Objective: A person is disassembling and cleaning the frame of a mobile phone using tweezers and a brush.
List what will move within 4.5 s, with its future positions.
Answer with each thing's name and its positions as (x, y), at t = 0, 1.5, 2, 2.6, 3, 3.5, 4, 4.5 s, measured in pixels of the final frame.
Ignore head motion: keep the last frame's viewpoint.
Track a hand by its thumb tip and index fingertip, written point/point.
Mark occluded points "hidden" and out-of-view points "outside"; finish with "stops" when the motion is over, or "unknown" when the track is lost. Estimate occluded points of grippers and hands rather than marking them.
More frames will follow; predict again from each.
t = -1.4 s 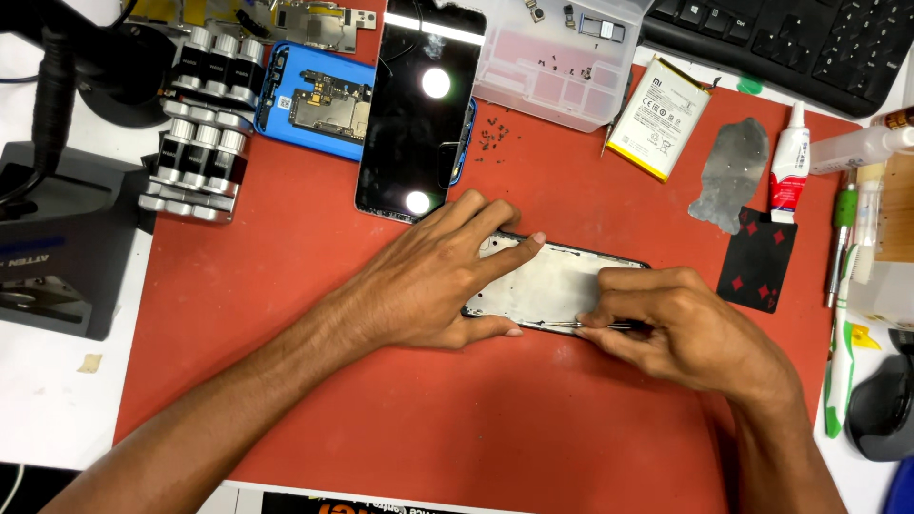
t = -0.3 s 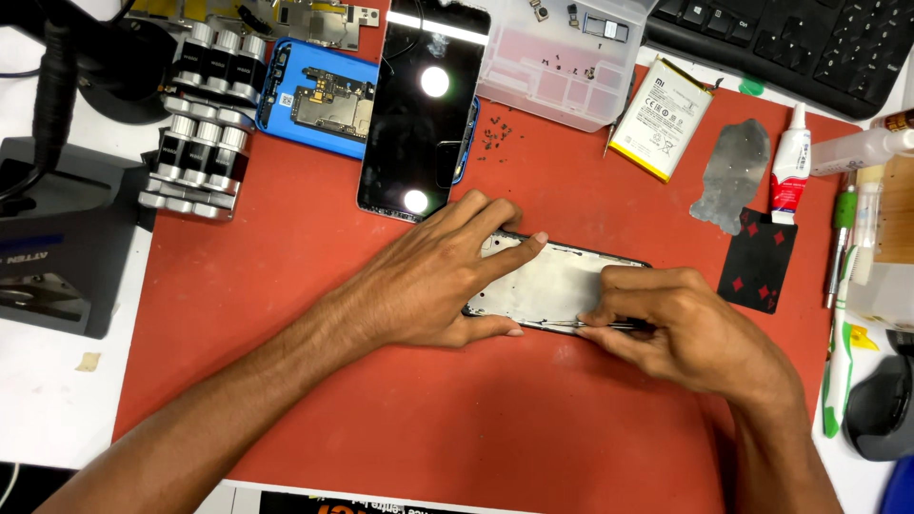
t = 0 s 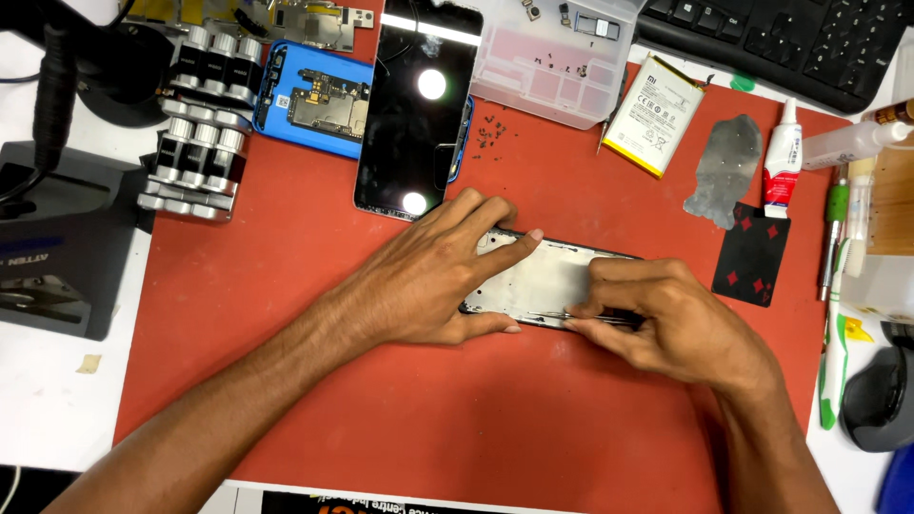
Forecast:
left hand: (510, 331)/(541, 237) (512, 331)/(540, 238) (514, 333)/(538, 236) (516, 333)/(539, 238) (514, 336)/(539, 236) (513, 333)/(539, 237) (515, 335)/(541, 238) (533, 335)/(554, 274)
right hand: (568, 323)/(587, 331) (576, 320)/(587, 323) (586, 329)/(587, 321) (571, 321)/(609, 339) (580, 325)/(600, 334) (570, 322)/(598, 337) (570, 321)/(595, 338) (574, 317)/(579, 309)

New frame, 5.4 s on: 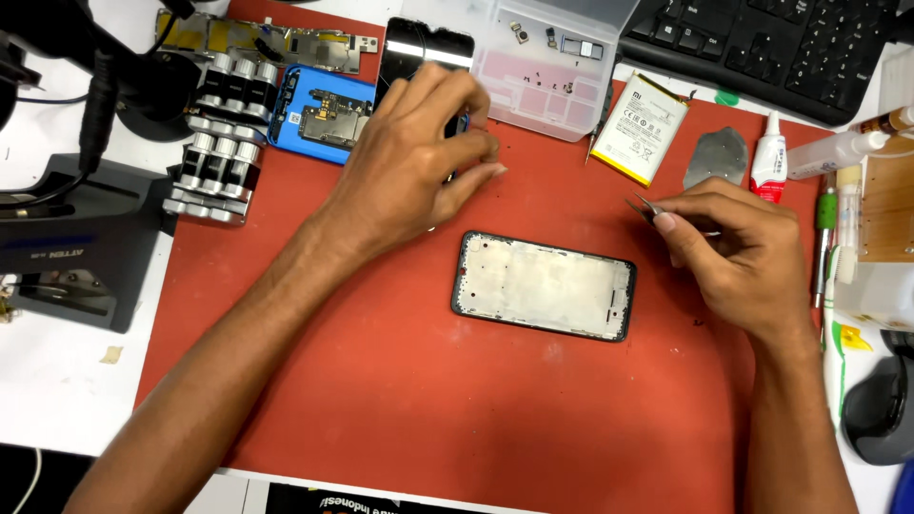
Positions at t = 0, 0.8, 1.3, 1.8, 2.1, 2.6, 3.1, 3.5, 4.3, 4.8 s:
metal tweezers: (671, 221) (627, 269) (627, 266) (627, 264) (623, 264) (625, 264) (627, 260) (620, 258) (577, 284) (617, 260)
left hand: (503, 164)/(475, 157) (523, 339)/(519, 228) (517, 326)/(504, 240) (516, 329)/(508, 241) (513, 328)/(506, 241) (514, 329)/(507, 240) (512, 330)/(508, 237) (510, 330)/(508, 235) (519, 288)/(517, 262) (477, 178)/(473, 203)
right hand: (661, 216)/(655, 212) (606, 270)/(615, 269) (607, 265)/(607, 263) (604, 263)/(607, 265) (603, 262)/(604, 265) (599, 264)/(601, 264) (596, 263)/(600, 262) (588, 263)/(594, 260) (557, 288)/(555, 276) (598, 261)/(595, 246)

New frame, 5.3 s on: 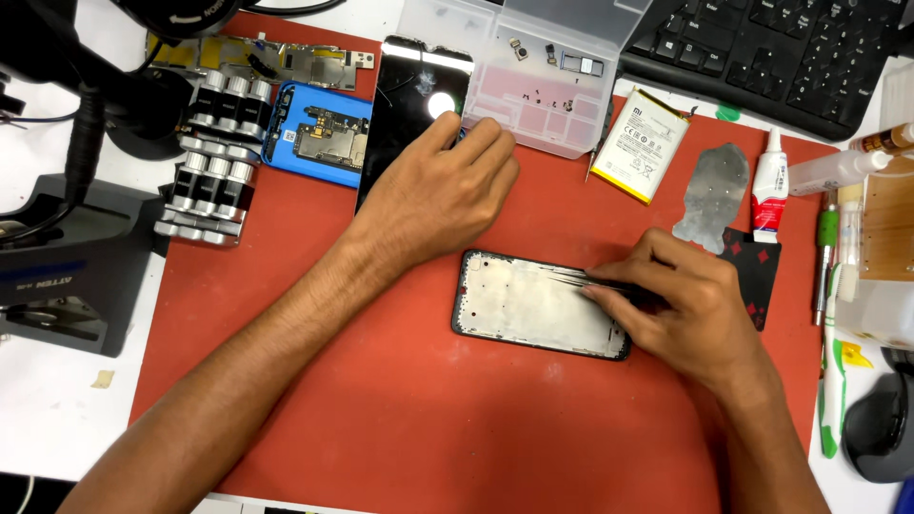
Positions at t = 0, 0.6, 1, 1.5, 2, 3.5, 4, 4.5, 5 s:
metal tweezers: (608, 286) (613, 283) (613, 281) (607, 280) (604, 276) (600, 284) (580, 292) (586, 287) (585, 286)
left hand: (492, 154)/(480, 183) (485, 162)/(492, 175) (500, 355)/(490, 257) (498, 359)/(488, 266) (497, 358)/(490, 262) stops
right hand: (588, 287)/(591, 268) (592, 284)/(598, 273) (586, 281)/(591, 277) (583, 276)/(585, 279) (577, 274)/(580, 274) (574, 278)/(579, 276) (559, 288)/(559, 283) (568, 285)/(567, 280) (565, 278)/(566, 276)

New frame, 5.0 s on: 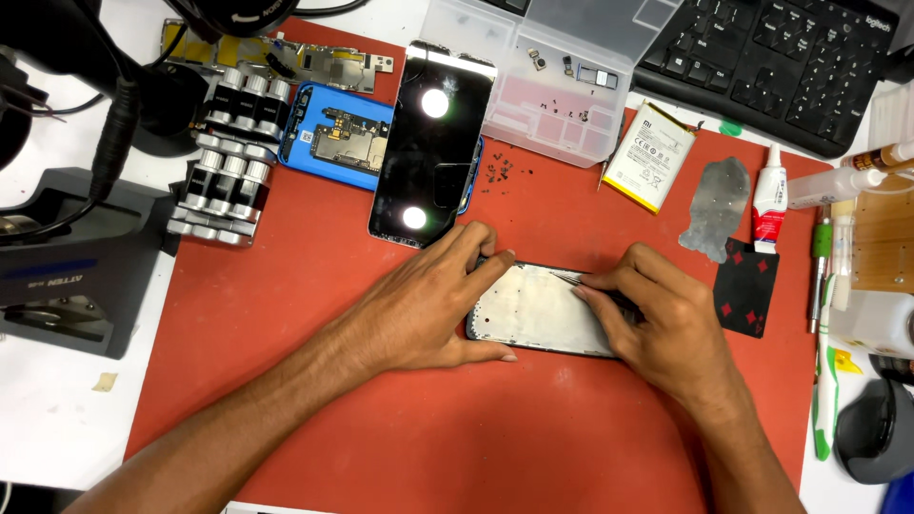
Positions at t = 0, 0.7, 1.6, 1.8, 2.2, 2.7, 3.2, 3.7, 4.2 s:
metal tweezers: (603, 294) (582, 309) (591, 301) (589, 302) (575, 304) (583, 307) (572, 341) (629, 299) (688, 233)
left hand: (514, 361)/(508, 264) (511, 362)/(508, 264) (538, 359)/(491, 286) (539, 358)/(491, 284) (536, 357)/(495, 283) (552, 358)/(497, 284) (502, 307)/(513, 316) (421, 206)/(428, 224) (502, 184)/(495, 197)
right hand: (583, 285)/(584, 283) (563, 309)/(561, 304) (571, 293)/(582, 281) (573, 290)/(576, 288) (561, 294)/(567, 297) (564, 301)/(566, 296) (546, 341)/(545, 324) (613, 293)/(598, 292) (671, 208)/(681, 206)

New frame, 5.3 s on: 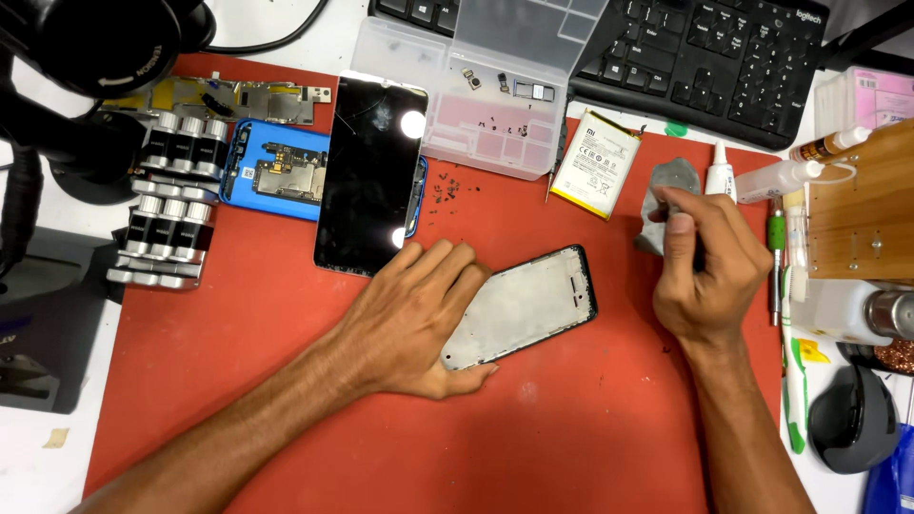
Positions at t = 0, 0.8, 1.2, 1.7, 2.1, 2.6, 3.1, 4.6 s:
phone frame with silver plate: (514, 308) (524, 298) (526, 293) (527, 300) stops
metal tweezers: (683, 228) (637, 290) (646, 300) (613, 315) (558, 324) (532, 333) (530, 331) (523, 335)
left hand: (498, 365)/(474, 288) (500, 342)/(507, 262) (505, 344)/(490, 252) (506, 376)/(495, 253) (499, 383)/(514, 251) (452, 356)/(503, 261) (457, 351)/(504, 268) (459, 352)/(503, 276)
right hand: (685, 212)/(665, 192) (569, 315)/(587, 250) (587, 323)/(601, 267) (572, 367)/(580, 303) (553, 316)/(531, 300) (508, 336)/(504, 325) (505, 340)/(500, 332) (499, 337)/(501, 337)

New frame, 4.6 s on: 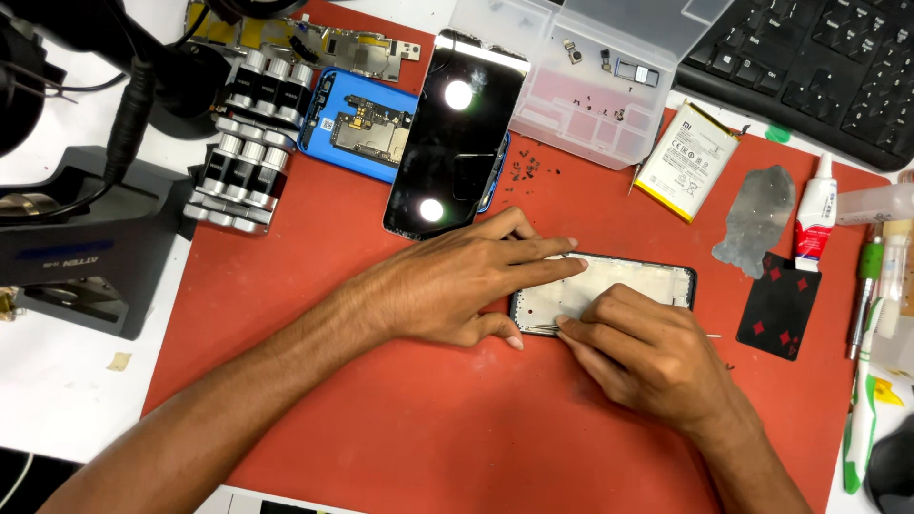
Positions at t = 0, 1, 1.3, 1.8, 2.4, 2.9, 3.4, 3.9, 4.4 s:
metal tweezers: (594, 330) (608, 334) (604, 334) (609, 334) (605, 334) (605, 334) (607, 308) (620, 311) (693, 278)
left hand: (517, 337)/(579, 266) (514, 337)/(578, 265) (515, 344)/(576, 265) (515, 338)/(578, 263) (515, 342)/(576, 262) (519, 345)/(574, 268) (542, 367)/(579, 273) (554, 273)/(536, 286) (487, 221)/(466, 258)
right hand: (567, 328)/(570, 328) (578, 330)/(593, 340) (575, 332)/(585, 341) (582, 331)/(593, 338) (578, 330)/(592, 340) (575, 331)/(587, 338) (606, 309)/(602, 295) (625, 304)/(610, 296) (635, 343)/(657, 261)

